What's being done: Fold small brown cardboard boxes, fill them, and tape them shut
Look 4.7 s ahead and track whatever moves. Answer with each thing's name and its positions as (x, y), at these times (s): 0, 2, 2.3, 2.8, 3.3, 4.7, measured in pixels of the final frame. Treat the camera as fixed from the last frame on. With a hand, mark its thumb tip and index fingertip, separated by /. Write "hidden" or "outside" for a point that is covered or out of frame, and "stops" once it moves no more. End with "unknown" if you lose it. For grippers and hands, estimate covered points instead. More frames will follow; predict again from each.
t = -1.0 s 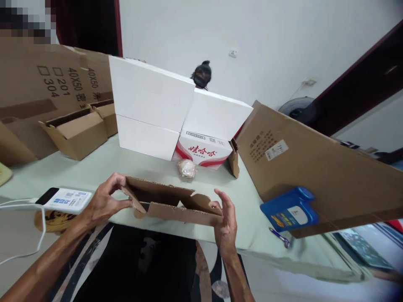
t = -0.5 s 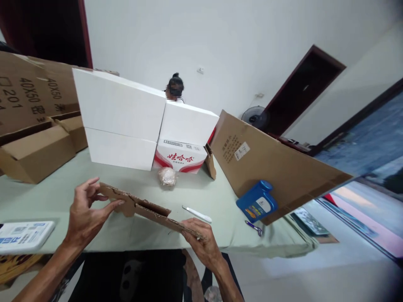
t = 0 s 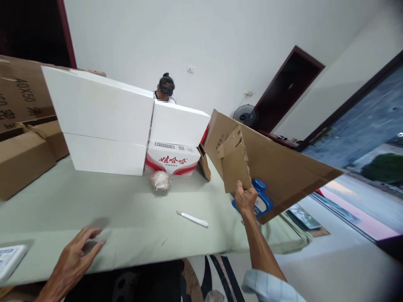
small brown cardboard box: (234, 161) (204, 160) stops
small brown cardboard box: (22, 164) outside (25, 172) (120, 214) (113, 216) (124, 241)
left hand: (103, 240)/(101, 234) outside outside (71, 239)/(75, 239) (72, 229)/(79, 216) (85, 217)/(91, 215)
right hand: (238, 178)/(235, 181) (190, 207)/(191, 203) (184, 208)/(184, 205) (155, 210)/(158, 193) (136, 219)/(131, 203) (146, 263)/(135, 268)

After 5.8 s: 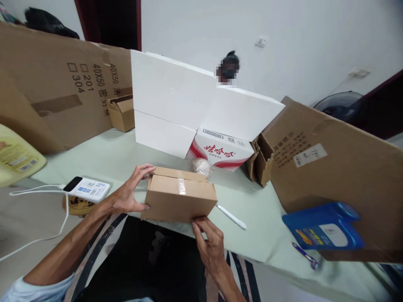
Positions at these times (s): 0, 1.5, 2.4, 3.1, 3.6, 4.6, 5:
small brown cardboard box: (180, 197) (183, 210) (182, 213) (181, 218) (184, 215) (177, 218) (178, 220)
white utility knife: (232, 216) (217, 207) (191, 205) (234, 193) (243, 226) stops
left hand: (149, 204)/(156, 170) (149, 220)/(164, 205) (150, 229)/(162, 206) (150, 226)/(162, 214) (150, 225)/(167, 211) (186, 203)/(184, 209) (185, 202)/(182, 210)
right hand: (195, 223)/(190, 226) (225, 211)/(218, 209) (202, 202)/(208, 212) (239, 202)/(236, 202) (222, 202)/(221, 195) (196, 204)/(195, 206) (194, 206)/(195, 207)

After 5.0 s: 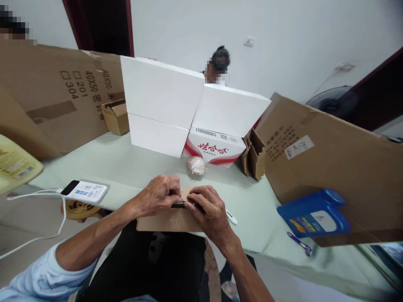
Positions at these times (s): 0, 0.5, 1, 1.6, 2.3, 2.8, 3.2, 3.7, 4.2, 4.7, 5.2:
small brown cardboard box: (171, 213) (167, 209) (166, 203) (171, 195) (173, 197) (174, 196) (172, 196) (174, 198) (173, 198) (175, 206) (176, 203)
left hand: (178, 196)/(175, 203) (174, 172)/(170, 177) (168, 156)/(163, 161) (175, 211)/(175, 215) (174, 197)/(175, 199) (176, 193)/(177, 202) (172, 187)/(164, 193) (181, 160)/(176, 160) (187, 167)/(182, 165) (203, 160)/(202, 158) (201, 163)/(204, 157)
right hand: (187, 199)/(187, 200) (184, 201)/(182, 201) (184, 199)/(183, 206) (183, 193)/(184, 201) (182, 193)/(183, 200) (184, 191)/(185, 198) (184, 191)/(185, 198) (189, 196)/(190, 204) (189, 198)/(189, 205) (194, 207)/(194, 216) (196, 208)/(195, 216)

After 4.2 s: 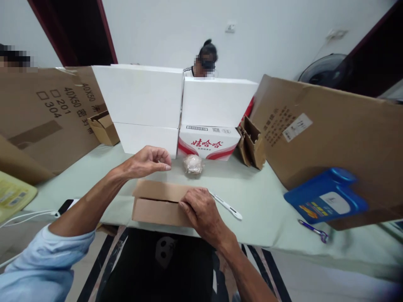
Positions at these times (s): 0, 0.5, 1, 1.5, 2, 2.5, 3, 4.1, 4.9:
small brown cardboard box: (165, 203) (164, 217) (162, 220) (162, 222) (161, 221) (161, 221) (160, 221) (159, 219) (159, 217)
left hand: (173, 168)/(169, 167) (197, 158)/(197, 156) (197, 161)/(199, 154) (197, 167)/(198, 152) (196, 156)/(197, 154) (194, 158)/(194, 156) (196, 157)/(195, 157) (197, 161)/(197, 158) (196, 161)/(196, 156)
right hand: (181, 201)/(183, 208) (187, 210)/(188, 220) (189, 211)/(190, 219) (187, 213)/(188, 221) (187, 212)/(188, 220) (185, 211)/(187, 219) (183, 212)/(185, 219) (184, 208)/(186, 217) (186, 211)/(183, 213)

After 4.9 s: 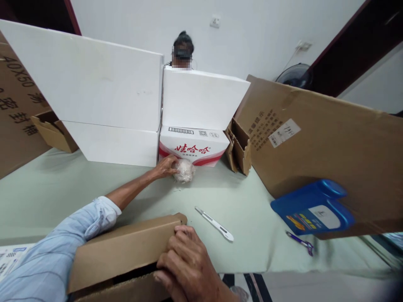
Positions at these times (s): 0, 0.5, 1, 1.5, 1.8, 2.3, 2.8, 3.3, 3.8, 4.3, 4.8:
small brown cardboard box: (126, 262) (140, 270) (140, 270) (140, 270) (140, 270) outside outside (147, 238) (154, 260) (142, 268) (148, 265)
left hand: (180, 168)/(180, 162) (181, 169)/(180, 163) (180, 167)/(180, 163) (181, 163)/(181, 160) (159, 193)/(163, 185) (130, 205)/(131, 195) (114, 183)/(116, 179) (99, 254)/(115, 219) (113, 295)/(135, 232) (127, 272)/(135, 251) (139, 243)/(143, 251)
right hand: (161, 268)/(157, 274) (174, 177)/(182, 160) (181, 170)/(182, 162) (180, 169)/(180, 161) (184, 187)/(184, 168) outside (163, 300)/(156, 274) (161, 214)/(169, 206) outside/(176, 292) (147, 274)/(178, 276) (156, 258)/(183, 272)

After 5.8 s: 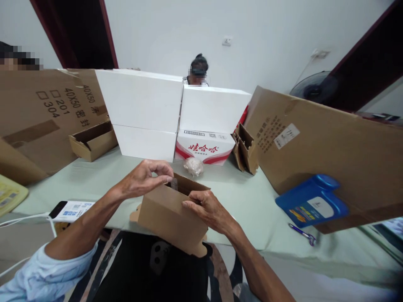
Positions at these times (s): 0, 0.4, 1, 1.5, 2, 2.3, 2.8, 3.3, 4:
small brown cardboard box: (173, 214) (176, 215) (175, 212) (175, 210) (171, 215) (163, 222) (163, 224) (165, 202) (170, 184)
left hand: (172, 177)/(170, 181) (190, 161)/(186, 161) (197, 162)/(197, 158) (198, 164)/(199, 163) (164, 213)/(173, 197) (155, 227)/(151, 213) (130, 234)/(123, 216) (133, 220)/(131, 198) (148, 201)/(149, 175)
right hand: (184, 202)/(198, 209) (186, 215)/(201, 225) unknown

